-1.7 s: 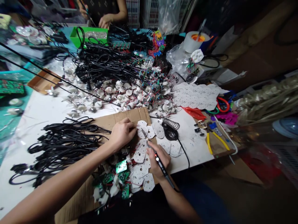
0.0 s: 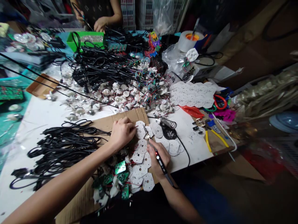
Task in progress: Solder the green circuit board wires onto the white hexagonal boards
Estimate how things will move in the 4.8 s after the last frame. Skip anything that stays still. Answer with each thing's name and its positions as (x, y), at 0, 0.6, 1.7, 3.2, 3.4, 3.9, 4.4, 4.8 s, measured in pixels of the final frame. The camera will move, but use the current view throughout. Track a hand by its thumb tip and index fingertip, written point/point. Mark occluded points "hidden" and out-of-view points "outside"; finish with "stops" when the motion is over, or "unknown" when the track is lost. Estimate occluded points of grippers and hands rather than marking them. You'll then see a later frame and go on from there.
small white round wired component: hidden hidden (110, 110) (114, 129) (116, 129) hidden hidden hidden
left hand: (135, 128)/(134, 130) (117, 111)/(117, 113) (119, 116)/(114, 113) (108, 124)/(104, 127) (122, 126)/(118, 125) (134, 129)/(134, 130) (131, 130)/(133, 132) (131, 130)/(133, 132)

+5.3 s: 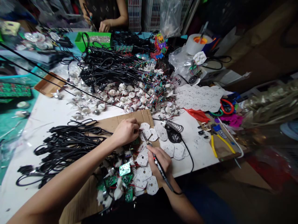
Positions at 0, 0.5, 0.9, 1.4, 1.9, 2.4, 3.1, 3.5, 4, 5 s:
black soldering iron: (158, 164) (163, 163) (165, 163) (164, 163) (163, 164) (161, 163) (162, 161) (165, 162) (162, 164) (156, 163)
small green circuit board with wires: hidden hidden (135, 137) (136, 139) hidden hidden hidden (136, 135) (135, 135) (133, 130)
left hand: (136, 131)/(137, 134) (138, 130)/(138, 132) (136, 127)/(139, 127) (136, 130)/(137, 130) (137, 130)/(137, 133) (136, 130)/(136, 133) (136, 129)/(136, 133) (138, 128)/(136, 130) (133, 143)/(134, 137) (125, 130)/(125, 131)
right hand: (151, 152)/(146, 146) (156, 152)/(153, 145) (157, 151)/(154, 144) (157, 151)/(154, 145) (155, 151)/(151, 145) (153, 151)/(149, 144) (153, 151)/(153, 143) (157, 150)/(157, 142) (149, 148)/(151, 139) (153, 153)/(148, 145)

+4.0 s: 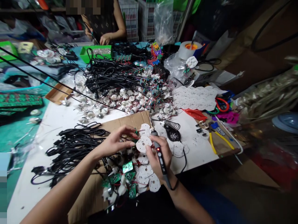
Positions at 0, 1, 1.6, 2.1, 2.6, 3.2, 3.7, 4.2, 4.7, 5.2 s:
black soldering iron: (161, 159) (157, 160) (170, 169) (186, 170) (181, 166) (166, 159) (164, 156) (161, 160) (165, 157) (165, 157)
small green circuit board with wires: (136, 134) (134, 130) (134, 128) (135, 126) (134, 126) (134, 127) (134, 127) (134, 128) (133, 125) (134, 127)
white hexagonal board: (143, 144) (146, 152) stops
left hand: (134, 141)/(135, 136) (126, 130)/(127, 132) (135, 136)/(134, 136) (138, 133)/(137, 134) (139, 132)/(138, 134) (137, 134)/(136, 138) (135, 134)/(134, 139) (135, 134)/(134, 139) (136, 132)/(134, 135) (136, 132)/(136, 133)
right hand: (149, 145)/(150, 136) (154, 151)/(149, 143) (163, 160)/(160, 151) (178, 152)/(175, 146) (176, 151)/(172, 146) (156, 148)/(151, 145) (154, 146)/(149, 143) (152, 149)/(146, 147) (156, 147)/(151, 144) (156, 146)/(151, 143)

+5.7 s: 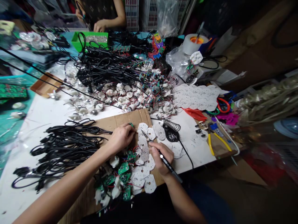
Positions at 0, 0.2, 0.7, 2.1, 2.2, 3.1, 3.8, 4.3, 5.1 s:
black soldering iron: (163, 159) (161, 159) (150, 153) (164, 161) (164, 160) (164, 160) (168, 162) stops
small green circuit board with wires: (131, 126) (131, 126) (130, 126) (130, 126) (130, 126) (130, 126) (127, 117) (131, 128) (131, 128)
left hand: (132, 132)/(134, 133) (133, 133)/(134, 135) (135, 135)/(134, 137) (136, 134)/(135, 136) (136, 134)/(135, 136) (136, 134)/(135, 136) (125, 124)/(122, 126) (122, 108)/(121, 109) (126, 105)/(127, 104)
right hand: (154, 148)/(149, 145) (152, 148)/(148, 142) (144, 147)/(143, 135) (154, 150)/(149, 148) (154, 150)/(149, 148) (155, 151)/(149, 149) (160, 151)/(154, 148) stops

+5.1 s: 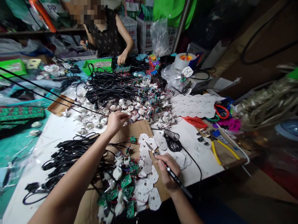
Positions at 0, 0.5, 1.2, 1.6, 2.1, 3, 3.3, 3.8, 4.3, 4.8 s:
small white round wired component: (126, 121) (125, 118) (121, 139) (122, 142) hidden hidden hidden hidden hidden hidden
left hand: (128, 117)/(129, 117) (126, 113)/(125, 114) (120, 134)/(119, 134) (124, 142)/(128, 139) (134, 140)/(134, 140) (138, 144)/(137, 147) (137, 144)/(137, 147) (137, 144)/(137, 147) (137, 144)/(137, 147) (138, 145)/(136, 150)

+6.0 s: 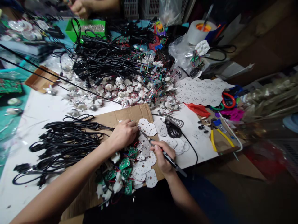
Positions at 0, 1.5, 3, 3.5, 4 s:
black soldering iron: (167, 157) (166, 156) (169, 156) (170, 157) (185, 170)
left hand: (136, 130)/(133, 135) (136, 131)/(139, 132) (121, 121)/(126, 120) (128, 124)/(126, 124) (128, 124)/(128, 123)
right hand: (157, 146)/(152, 143) (156, 145)/(151, 143) (161, 145)/(156, 141) (161, 145)/(156, 141) (175, 154)/(171, 148)

